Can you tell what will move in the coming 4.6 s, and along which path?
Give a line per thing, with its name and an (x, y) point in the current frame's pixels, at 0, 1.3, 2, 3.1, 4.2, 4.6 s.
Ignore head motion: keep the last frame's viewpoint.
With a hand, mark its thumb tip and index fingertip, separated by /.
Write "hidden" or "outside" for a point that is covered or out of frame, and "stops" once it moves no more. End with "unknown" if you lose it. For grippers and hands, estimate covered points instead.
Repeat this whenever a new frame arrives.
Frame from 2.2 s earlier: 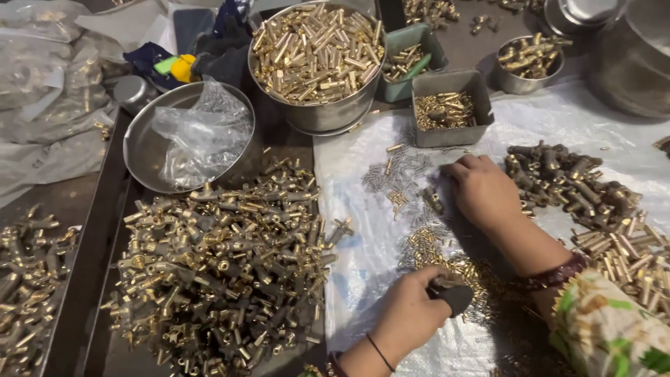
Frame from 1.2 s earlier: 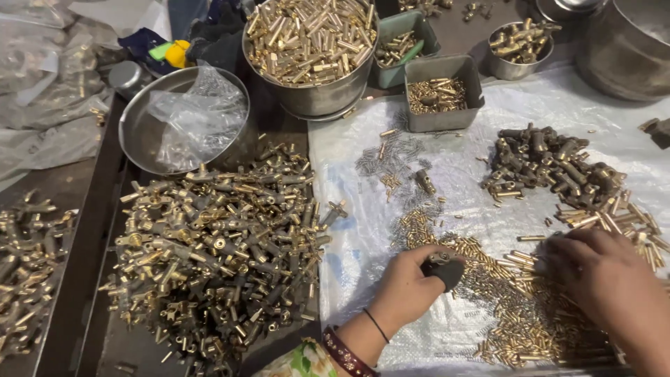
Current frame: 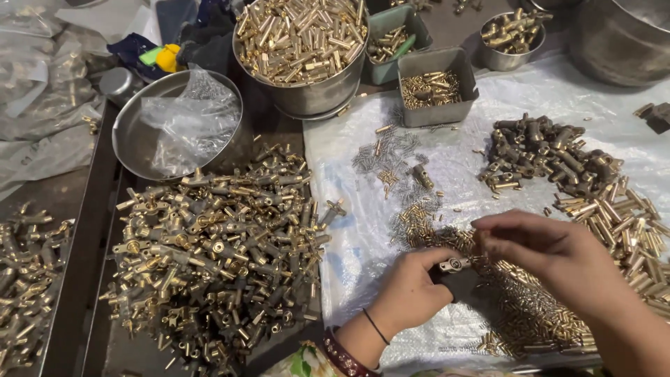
handful of dark brass valve bodies: (452, 266) (444, 273) (418, 253) (410, 256) hidden hidden
dark brass valve body: (422, 177) (422, 177) (422, 177) hidden (443, 130) (467, 148)
left hand: (449, 287)/(461, 262) (448, 260)/(462, 274) (404, 221)/(425, 248) (410, 225)/(425, 247) (462, 142)/(473, 118) (491, 157)/(507, 139)
right hand: (490, 248)/(479, 229) (468, 228)/(460, 212) (440, 254)/(437, 240) (426, 182)/(427, 166) (525, 225)/(520, 208) (529, 250)/(517, 229)

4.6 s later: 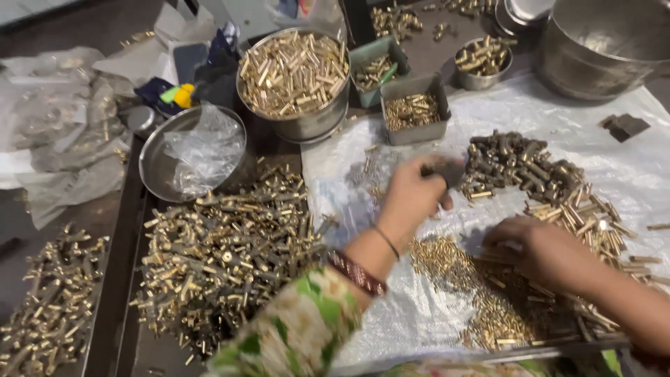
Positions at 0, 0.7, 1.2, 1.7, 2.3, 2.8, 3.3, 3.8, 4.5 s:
handful of dark brass valve bodies: hidden hidden hidden hidden hidden hidden hidden (424, 233) (435, 245)
dark brass valve body: (431, 170) (429, 206) (453, 238) (460, 239) (448, 218) (456, 240) hidden hidden hidden
left hand: (448, 179)/(461, 162) (446, 214)/(452, 203) (466, 248)/(467, 237) (468, 251)/(474, 233) (457, 233)/(469, 214) (456, 259)/(467, 243) (456, 242)/(465, 250) (425, 202)/(439, 228) (431, 217)/(446, 232)
right hand: (493, 257)/(483, 239) (459, 257)/(451, 231) (473, 237)/(470, 224) (478, 241)/(474, 229) (503, 218)/(495, 199) (486, 223)/(480, 214) (473, 242)/(463, 227) (464, 241)/(452, 226) (456, 231)/(456, 220)

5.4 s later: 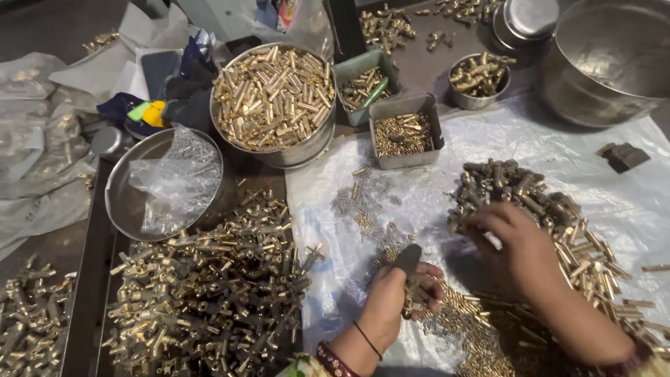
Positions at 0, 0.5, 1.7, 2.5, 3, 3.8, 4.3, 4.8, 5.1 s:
handful of dark brass valve bodies: (416, 292) (377, 267) (421, 276) (434, 292) (432, 294) (436, 307) (408, 307) (402, 299) (405, 304)
brass spindle pin: hidden hidden hidden hidden (451, 252) (446, 300) hidden hidden hidden
left hand: (415, 258)/(436, 275) (367, 241)/(383, 236) (428, 287)/(440, 275) (450, 304)/(454, 292) (444, 312)/(451, 296) (443, 320)/(453, 309) (411, 276)/(426, 295) (396, 257)/(420, 286) (392, 261)/(419, 288)
right hand: (474, 237)/(469, 221) (418, 244)/(408, 236) (458, 276)/(453, 258) (482, 240)/(479, 227) (460, 260)/(457, 247) (463, 296)/(455, 286) (427, 233)/(418, 223) (431, 242)/(431, 234) (438, 291)/(435, 279)

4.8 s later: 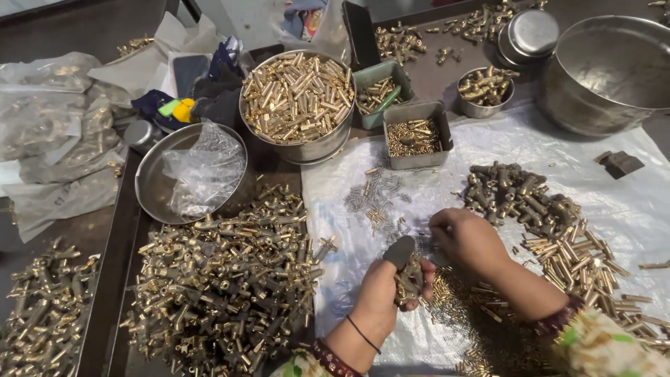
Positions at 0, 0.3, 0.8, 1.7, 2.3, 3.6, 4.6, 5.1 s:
handful of dark brass valve bodies: (409, 280) (411, 285) (418, 300) (416, 297) (428, 270) (434, 286) (437, 297) (438, 291)
left hand: (404, 241)/(426, 269) (400, 245)/(424, 270) (418, 263)/(428, 275) (419, 272)/(434, 277) (429, 286)/(440, 273) (450, 302)/(445, 281) (457, 313)/(454, 298) (449, 309)/(453, 290)
right hand: (436, 234)/(436, 227) (443, 272)/(440, 261) (437, 293)/(440, 281) (464, 218)/(470, 207) (453, 278)/(455, 265) (479, 283)/(470, 267) (464, 285)/(456, 271) (466, 294)/(457, 272)

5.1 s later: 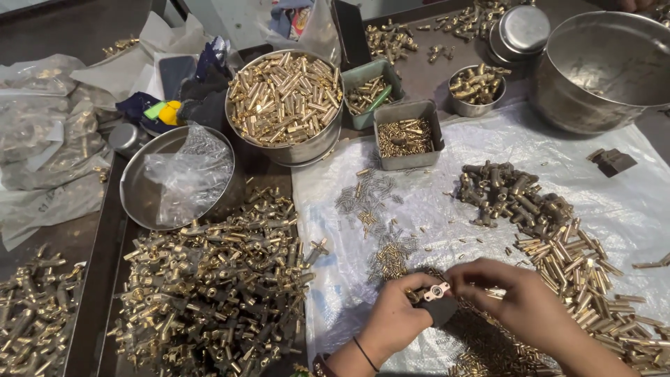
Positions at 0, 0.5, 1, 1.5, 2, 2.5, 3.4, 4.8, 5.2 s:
handful of dark brass valve bodies: (433, 292) (423, 298) (427, 314) (414, 302) (410, 291) (409, 309) hidden hidden hidden
dark brass valve body: hidden hidden hidden hidden hidden hidden (528, 188) (412, 280) (419, 286)
left hand: (444, 310)/(448, 291) (441, 315)/(445, 295) (440, 290)/(455, 291) (416, 268)/(433, 282) (398, 258)/(412, 256) (402, 280)/(417, 286) (263, 237)/(251, 219) (411, 294)/(416, 275) (422, 305)/(425, 289)
right hand: (461, 295)/(451, 273) (445, 295)/(443, 280) (460, 276)/(448, 260) (433, 253)/(434, 246) (433, 280)/(429, 267) (434, 297)/(435, 287) (510, 192)/(521, 178) (430, 288)/(424, 274) (440, 289)/(438, 277)

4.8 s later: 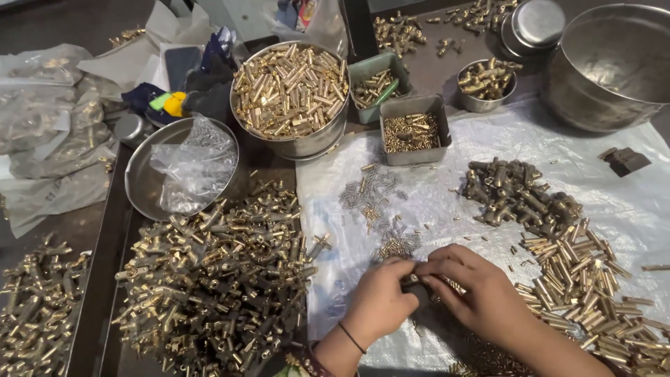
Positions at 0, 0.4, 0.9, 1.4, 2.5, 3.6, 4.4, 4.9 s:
dark brass valve body: (412, 279) (419, 285) (425, 283) (425, 275) (427, 283) (432, 309) (403, 280) (398, 272)
left hand: (411, 293)/(416, 274) (421, 304)/(425, 289) (427, 304)/(438, 285) (435, 292)/(442, 278) (432, 302)/(441, 286) (434, 288)/(446, 304) (402, 259)/(417, 274) (389, 248)/(412, 271)
right hand: (430, 287)/(424, 274) (440, 289)/(438, 276) (523, 298)/(512, 270) (458, 277)/(450, 263) (452, 279)/(443, 268) (450, 303)/(440, 276) (466, 261)/(462, 251) (433, 236)/(429, 225)

